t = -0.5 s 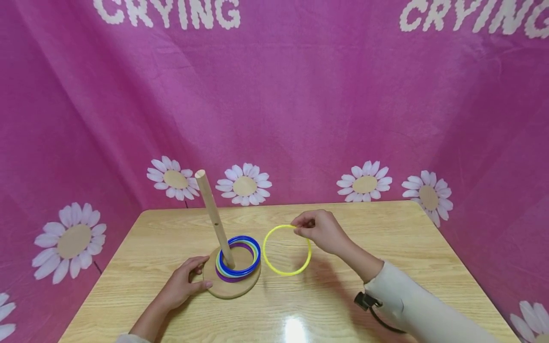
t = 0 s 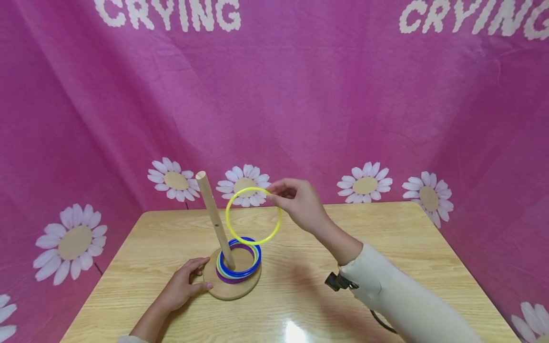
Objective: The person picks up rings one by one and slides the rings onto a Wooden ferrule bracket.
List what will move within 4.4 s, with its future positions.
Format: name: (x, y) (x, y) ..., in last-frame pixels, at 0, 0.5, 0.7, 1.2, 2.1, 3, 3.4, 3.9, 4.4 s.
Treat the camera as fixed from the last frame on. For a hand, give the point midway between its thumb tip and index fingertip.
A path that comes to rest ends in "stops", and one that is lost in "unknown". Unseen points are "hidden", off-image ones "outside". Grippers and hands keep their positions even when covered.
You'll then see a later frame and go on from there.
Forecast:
yellow plastic ring: (253, 216) (216, 184) (213, 182) (222, 208) (237, 244) (238, 256) stops
right hand: (270, 194) (241, 164) (238, 164) (244, 191) (256, 227) (260, 240) (261, 240) (262, 240) (272, 242)

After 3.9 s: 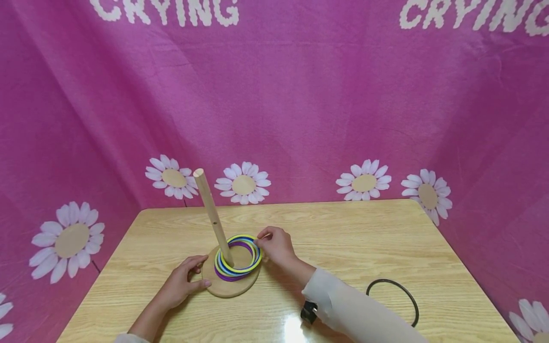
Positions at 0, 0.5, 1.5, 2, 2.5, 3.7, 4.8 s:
black plastic ring: (393, 305) (393, 305) (393, 305) (393, 305) (393, 305) (367, 296) (310, 259)
right hand: (261, 238) (271, 240) (333, 257) (361, 270) (370, 276) (366, 272) (321, 242)

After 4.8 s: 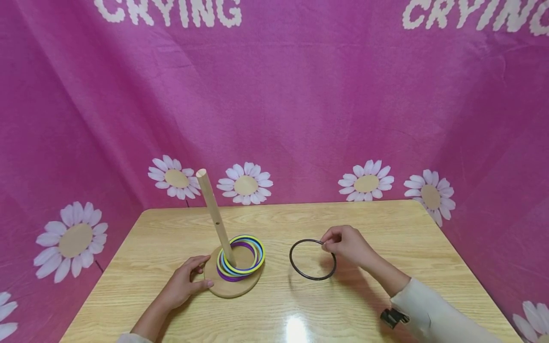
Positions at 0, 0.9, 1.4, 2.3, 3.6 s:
black plastic ring: (312, 259) (255, 199) (218, 173) (222, 229) (241, 252)
right hand: (324, 242) (273, 185) (243, 160) (243, 213) (261, 237)

